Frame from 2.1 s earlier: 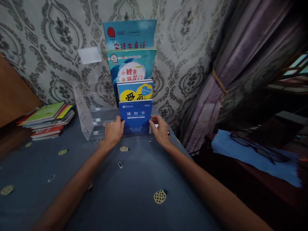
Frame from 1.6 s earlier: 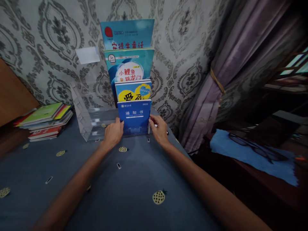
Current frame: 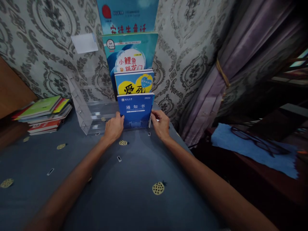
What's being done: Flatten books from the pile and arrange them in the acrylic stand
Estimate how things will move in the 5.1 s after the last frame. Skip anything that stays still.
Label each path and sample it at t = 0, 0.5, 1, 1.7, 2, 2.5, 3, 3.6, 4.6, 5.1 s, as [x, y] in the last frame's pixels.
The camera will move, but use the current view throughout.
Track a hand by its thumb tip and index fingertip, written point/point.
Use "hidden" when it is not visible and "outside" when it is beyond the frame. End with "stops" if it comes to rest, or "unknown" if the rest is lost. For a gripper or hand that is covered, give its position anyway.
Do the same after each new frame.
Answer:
left hand: [123, 117]/[120, 117] [123, 118]/[120, 118] [120, 121]/[119, 117] [114, 141]/[116, 136] [114, 143]/[117, 138] [114, 142]/[116, 137] [79, 124]/[83, 124] [59, 111]/[49, 107] [50, 109]/[50, 112] [48, 116]/[48, 109]
right hand: [151, 114]/[148, 112] [152, 115]/[149, 113] [149, 124]/[148, 119] [128, 153]/[123, 154] stops

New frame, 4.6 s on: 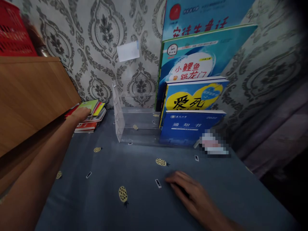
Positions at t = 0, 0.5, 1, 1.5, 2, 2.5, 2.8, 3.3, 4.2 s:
lime green book: [87, 108] [85, 110] [84, 111] [84, 111] [79, 116] [76, 122] [76, 127] [78, 142] [84, 147]
left hand: [90, 113]/[90, 114] [89, 119]/[89, 112] [86, 118]/[90, 111] [83, 117]/[85, 117] [84, 121]/[85, 119] [86, 130]/[86, 125] [85, 136]/[84, 131] [91, 145]/[92, 145] [79, 139]/[76, 141]

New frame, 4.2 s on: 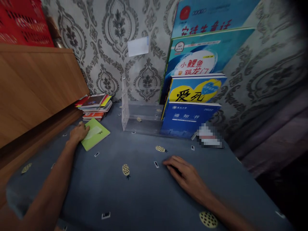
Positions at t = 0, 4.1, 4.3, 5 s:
lime green book: [92, 133] [138, 153] [147, 159] [160, 172]
left hand: [89, 126]/[85, 128] [172, 157]/[171, 153] [183, 173]/[185, 169] unknown

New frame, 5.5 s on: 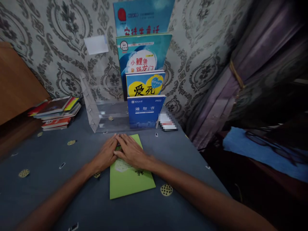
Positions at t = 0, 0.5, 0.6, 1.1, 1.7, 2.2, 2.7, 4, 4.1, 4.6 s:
lime green book: [130, 166] [129, 162] [129, 163] [128, 162] [123, 166] [121, 168] [115, 155] [116, 147] stops
left hand: [119, 150]/[122, 138] [121, 149]/[121, 139] [120, 149]/[121, 139] [117, 147]/[118, 141] [121, 146]/[128, 143] [129, 141]/[129, 140] [125, 135]/[124, 135] [135, 151]/[132, 152] stops
right hand: [113, 152]/[116, 136] [134, 150]/[135, 137] [135, 150]/[135, 138] [137, 155]/[136, 144] [145, 147]/[141, 144] [145, 173]/[136, 153] [130, 163]/[137, 149] [144, 148]/[136, 142] [143, 148]/[136, 143] [143, 148]/[137, 148]

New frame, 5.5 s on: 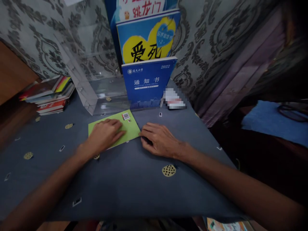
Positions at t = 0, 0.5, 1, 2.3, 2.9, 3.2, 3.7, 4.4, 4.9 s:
lime green book: [114, 131] [112, 142] [118, 137] stops
left hand: [123, 131]/[120, 127] [109, 130]/[101, 131] [112, 131]/[108, 131] [121, 164]/[126, 159] unknown
right hand: [142, 138]/[141, 141] [139, 132]/[137, 132] [136, 121]/[134, 119] [132, 159]/[127, 161] [130, 167]/[129, 167] [130, 171]/[128, 167] [128, 169]/[130, 167] [132, 166]/[131, 167] [131, 167]/[132, 169]

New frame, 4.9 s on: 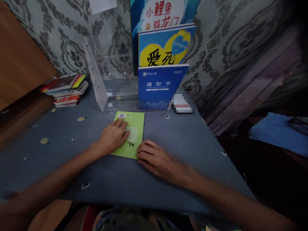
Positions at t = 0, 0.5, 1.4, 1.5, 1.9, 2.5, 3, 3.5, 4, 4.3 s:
lime green book: [127, 133] [117, 133] [115, 129] [115, 130] [115, 133] [131, 140] [131, 140] [130, 141] [131, 163] [134, 187]
left hand: [128, 131]/[128, 125] [142, 132]/[136, 124] [138, 129]/[135, 130] [138, 129]/[135, 130] [125, 125]/[123, 123] [120, 135]/[119, 132] [120, 168]/[125, 137] [122, 154]/[126, 139] [129, 148]/[130, 133] [132, 160]/[136, 146]
right hand: [137, 160]/[138, 163] [113, 172]/[110, 167] [152, 127]/[145, 124] [151, 129]/[143, 122] [146, 135]/[139, 131] [141, 127]/[139, 120] [141, 147]/[135, 135] [142, 176]/[135, 156] [149, 220]/[137, 189] [153, 222]/[141, 214]

